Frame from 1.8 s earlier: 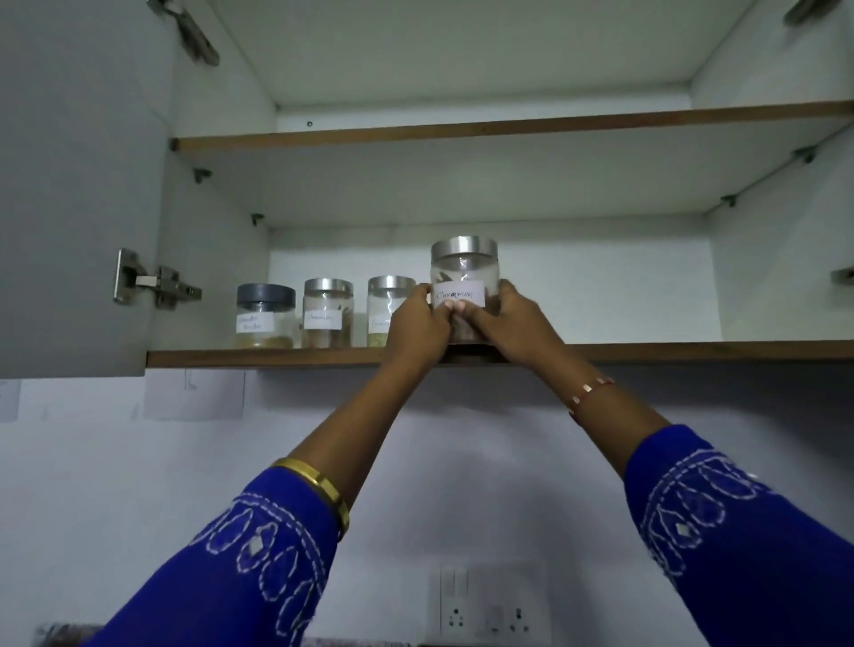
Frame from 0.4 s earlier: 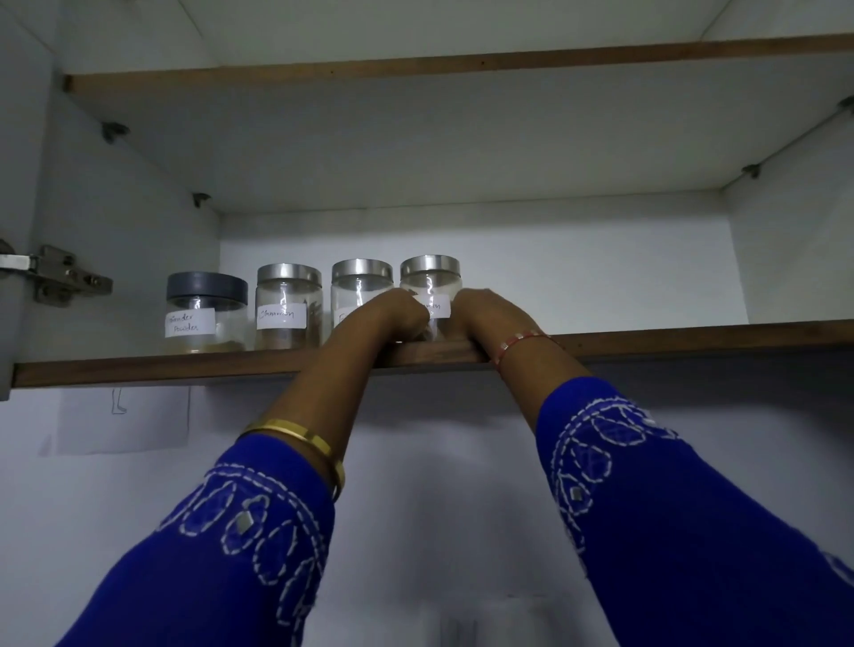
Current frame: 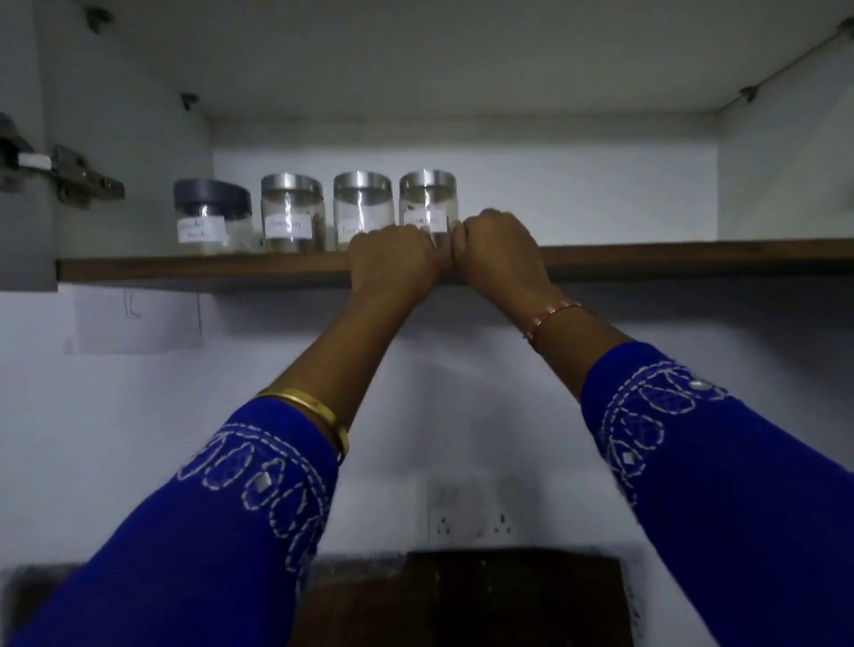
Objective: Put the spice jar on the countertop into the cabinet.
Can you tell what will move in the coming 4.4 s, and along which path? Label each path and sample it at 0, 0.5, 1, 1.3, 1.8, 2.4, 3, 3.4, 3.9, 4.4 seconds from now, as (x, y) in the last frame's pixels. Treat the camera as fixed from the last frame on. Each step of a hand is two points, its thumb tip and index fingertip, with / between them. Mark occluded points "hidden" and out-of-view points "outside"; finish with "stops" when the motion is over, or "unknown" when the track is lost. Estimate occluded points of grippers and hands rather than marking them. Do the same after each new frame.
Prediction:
steel-lidded red chilli powder jar: hidden outside outside outside outside outside outside (528, 353) (517, 152) (507, 194)
left hand: (421, 240)/(413, 251) (487, 561)/(491, 494) outside outside outside outside outside (468, 344)/(489, 345) (476, 152)/(482, 164) (493, 235)/(475, 187)
right hand: (461, 227)/(470, 243) (538, 526)/(551, 448) outside outside outside outside outside (515, 373)/(533, 280) (500, 177)/(524, 131) (500, 213)/(508, 212)

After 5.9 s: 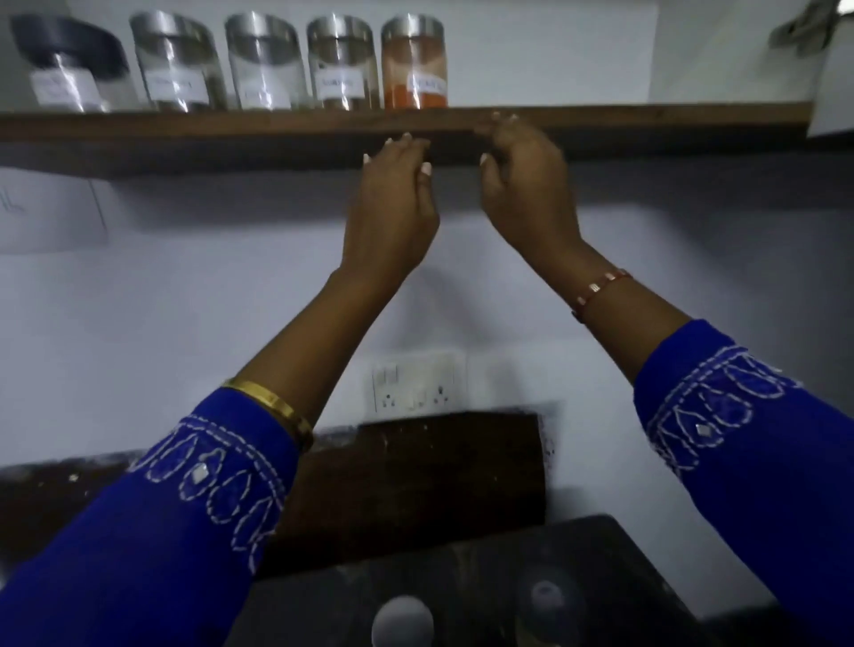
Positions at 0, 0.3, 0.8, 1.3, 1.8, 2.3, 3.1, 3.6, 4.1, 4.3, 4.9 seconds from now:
grey-lidded black pepper jar: outside outside outside outside outside outside outside outside (508, 589) (503, 427) outside
left hand: (420, 162)/(425, 145) (461, 357)/(473, 329) outside/(529, 622) outside outside outside outside outside (458, 603)/(459, 573) (446, 448)/(448, 419) (496, 12)/outside
right hand: (491, 153)/(481, 133) (544, 313)/(538, 281) outside/(602, 610) outside outside outside outside outside (529, 601)/(526, 561) (511, 439)/(525, 393) outside

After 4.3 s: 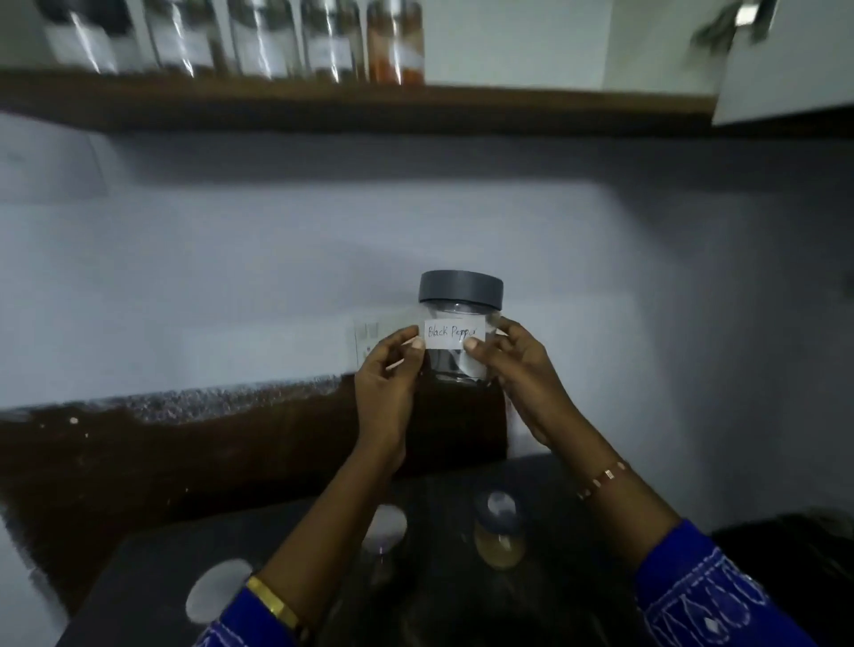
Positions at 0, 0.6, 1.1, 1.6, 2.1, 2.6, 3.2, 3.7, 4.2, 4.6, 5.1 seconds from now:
grey-lidded black pepper jar: (459, 327) outside (474, 24) (474, 45) stops
grey-lidded garam masala jar: (500, 527) (500, 527) (500, 527) (500, 527) (500, 527) (500, 527) (506, 509) (517, 511) (521, 515) (516, 487) (486, 500)
left hand: (417, 347)/(420, 328) (459, 10)/outside (465, 40)/(441, 2) (455, 75)/(452, 67) (457, 65)/(449, 71) (472, 216)/(478, 194) (483, 492)/(479, 472) (499, 529)/(492, 506) (472, 516)/(480, 511) (491, 502)/(481, 491) (454, 512)/(452, 494)
right hand: (465, 340)/(479, 312) outside (480, 25)/(505, 13) (480, 58)/(503, 46) (504, 47)/(508, 55) (511, 198)/(524, 158) (516, 511)/(516, 476) (519, 537)/(528, 522) (549, 502)/(555, 500) (543, 463)/(531, 467) (504, 474)/(486, 476)

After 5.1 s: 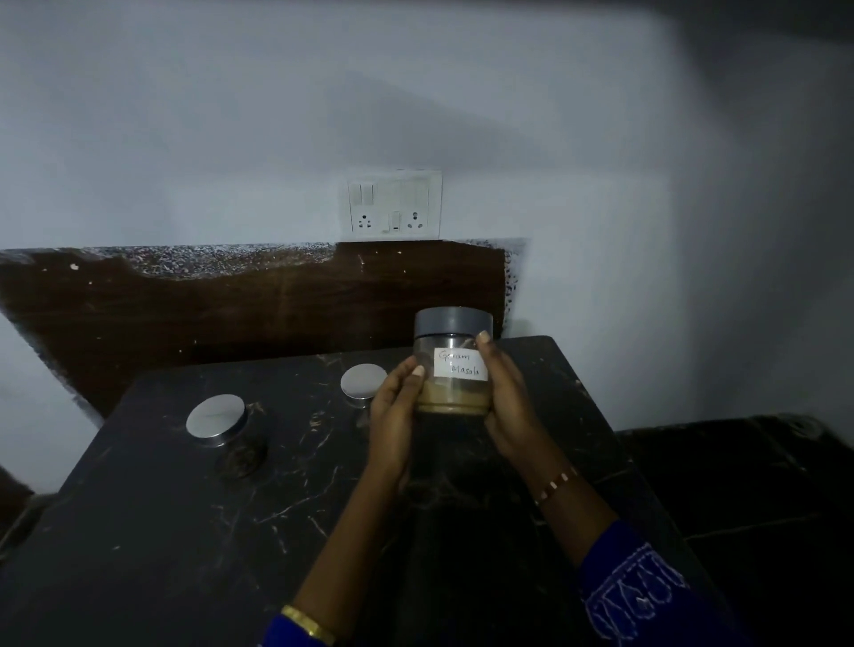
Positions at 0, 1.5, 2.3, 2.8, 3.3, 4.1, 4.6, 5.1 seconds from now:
grey-lidded garam masala jar: (452, 362) outside outside outside stops
steel-lidded black pepper jar: (363, 398) (363, 398) (363, 398) (363, 398) (363, 398) (365, 399) (375, 406) (433, 382)
left hand: (420, 370)/(423, 357) outside outside outside (430, 231)/(430, 210) (336, 384)/(328, 372) (346, 392)/(357, 392) (395, 372)/(422, 376)
right hand: (475, 339)/(461, 344) outside outside outside (519, 195)/(521, 164) (368, 410)/(376, 363) (357, 410)/(381, 367) (443, 353)/(428, 361)

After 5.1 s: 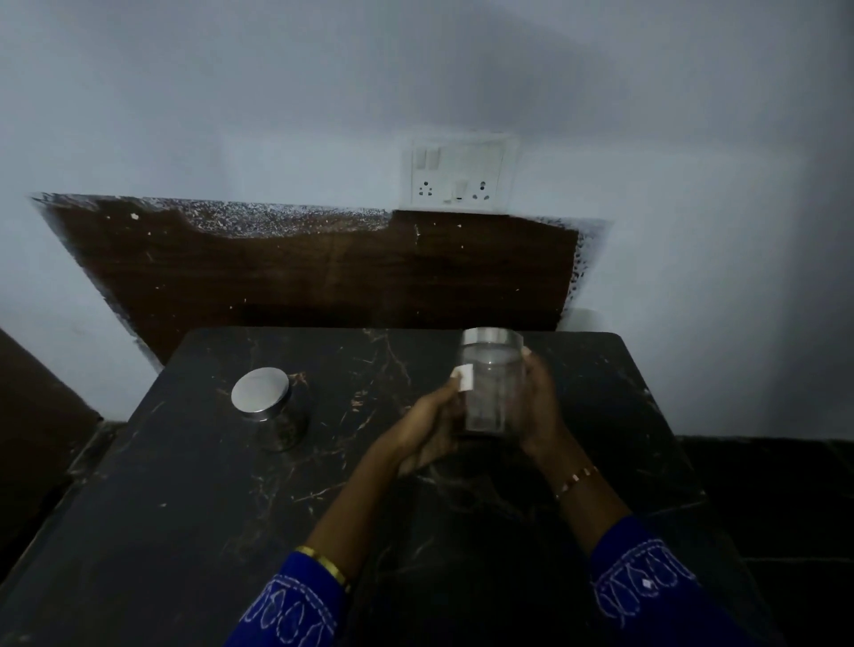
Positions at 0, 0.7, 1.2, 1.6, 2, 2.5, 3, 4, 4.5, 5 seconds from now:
steel-lidded black pepper jar: (490, 382) (562, 347) (694, 150) outside outside outside outside outside stops
left hand: (454, 372)/(482, 378) (515, 362)/(512, 336) (612, 186)/(604, 142) outside outside outside outside outside (328, 259)/(328, 226) (233, 383)/(223, 365)
right hand: (508, 354)/(487, 359) (576, 336)/(560, 324) (661, 177)/(676, 135) outside outside outside outside outside (391, 257)/(401, 221) (286, 395)/(295, 352)

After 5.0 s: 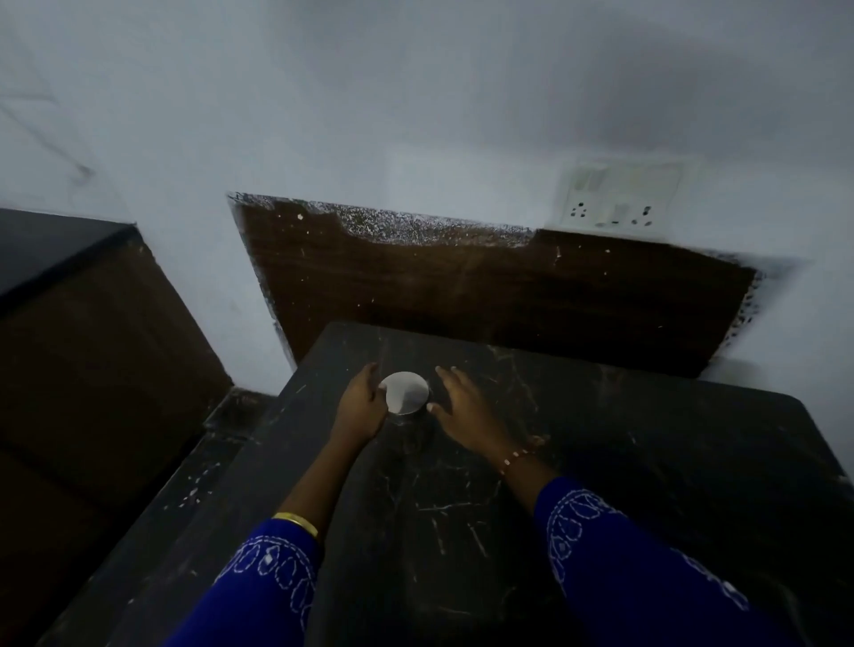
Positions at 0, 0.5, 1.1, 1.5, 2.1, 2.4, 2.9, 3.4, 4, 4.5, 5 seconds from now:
steel-lidded cloves jar: (404, 411) (412, 416) (512, 374) (646, 348) outside hidden hidden hidden hidden hidden hidden
left hand: (383, 384)/(372, 364) (386, 402)/(394, 395) (475, 379)/(506, 388) (618, 353)/(598, 339) outside outside unknown
right hand: (429, 404)/(439, 363) (398, 429)/(422, 379) (540, 332)/(533, 340) (671, 331)/(673, 305) outside outside unknown

